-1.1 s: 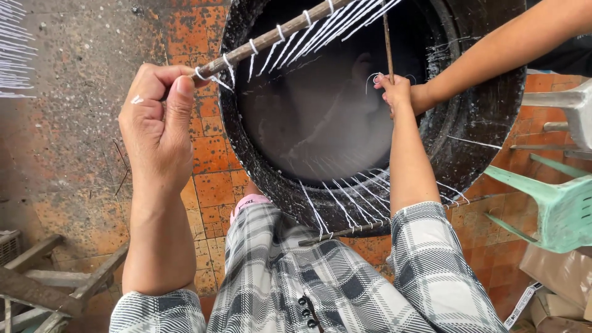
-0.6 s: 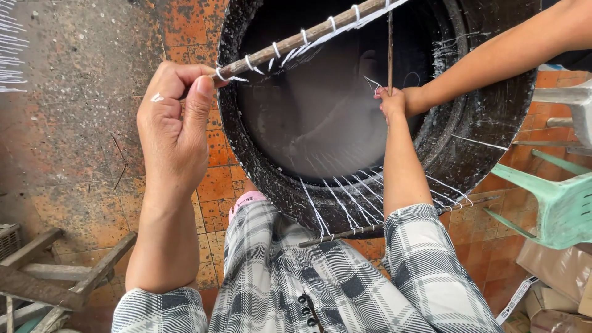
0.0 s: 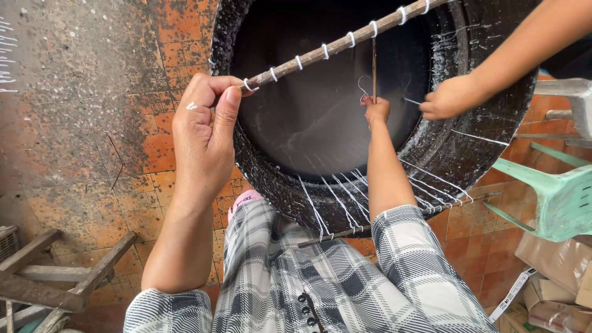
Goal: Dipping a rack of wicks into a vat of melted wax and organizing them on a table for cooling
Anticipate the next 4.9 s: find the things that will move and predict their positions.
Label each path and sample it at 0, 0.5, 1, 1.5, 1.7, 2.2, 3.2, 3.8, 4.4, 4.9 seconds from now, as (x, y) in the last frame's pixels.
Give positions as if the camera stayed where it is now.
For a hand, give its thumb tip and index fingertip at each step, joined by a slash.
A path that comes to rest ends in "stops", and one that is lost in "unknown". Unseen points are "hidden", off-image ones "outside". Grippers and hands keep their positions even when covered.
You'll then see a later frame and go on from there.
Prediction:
wooden rod with hanging white wicks: (352, 40) (360, 29) (360, 33) (384, 35) (384, 34) (400, 11) (461, 51) (445, 154) (410, 151) (411, 160)
thin bare wooden stick: (375, 63) (375, 60) (380, 53) (387, 50) (387, 52) (388, 53) (500, 87) (537, 146) outside outside
single loose white wick: (361, 85) (364, 85) (366, 84) (370, 84) (371, 82) (367, 88) (424, 100) (462, 134) (493, 127) (531, 131)
left hand: (233, 87)/(245, 93) (235, 81)/(249, 85) (239, 80)/(252, 85) (245, 83)/(258, 89) (244, 84)/(256, 90) (240, 74)/(253, 81) (210, 129)/(225, 129) (184, 227)/(200, 218) (198, 219)/(212, 213) (215, 214)/(225, 207)
right hand: (367, 99)/(362, 100) (367, 91)/(365, 93) (364, 86)/(367, 87) (369, 86)/(371, 84) (370, 87)/(373, 85) (369, 89)/(373, 88) (461, 97)/(472, 93) (520, 115)/(537, 118) outside outside

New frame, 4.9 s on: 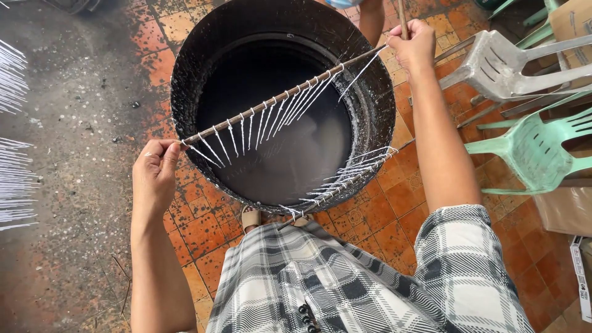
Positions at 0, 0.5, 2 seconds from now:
wooden rod with hanging white wicks: (282, 96) (291, 96) (313, 78)
thin bare wooden stick: (404, 26) (389, 44) (439, 173)
left hand: (175, 144)/(183, 149) (185, 138)/(194, 142) (189, 122)/(198, 125)
right hand: (389, 41)/(393, 35) (372, 58)/(377, 52) (422, 165)/(421, 156)

